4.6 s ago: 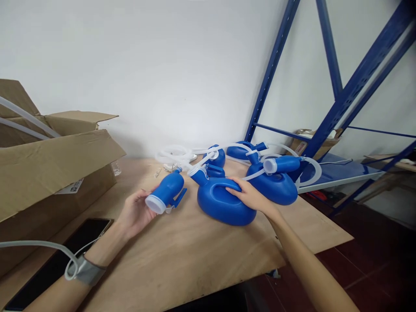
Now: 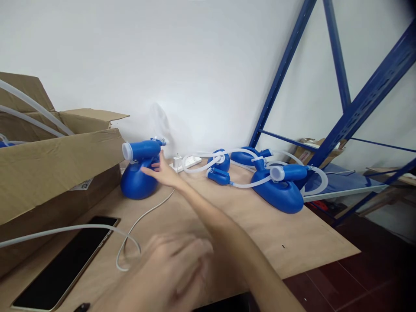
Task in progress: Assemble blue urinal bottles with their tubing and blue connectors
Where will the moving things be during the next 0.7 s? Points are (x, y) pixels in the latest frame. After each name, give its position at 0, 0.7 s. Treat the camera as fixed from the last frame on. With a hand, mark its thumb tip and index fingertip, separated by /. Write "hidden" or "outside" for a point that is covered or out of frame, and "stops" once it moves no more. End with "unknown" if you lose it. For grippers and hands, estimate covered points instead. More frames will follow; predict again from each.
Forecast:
blue urinal bottle with handle: (139, 180) (145, 187)
left hand: (189, 274)/(205, 270) (175, 214)/(171, 197)
right hand: (139, 169)/(157, 149) (222, 186)/(222, 176)

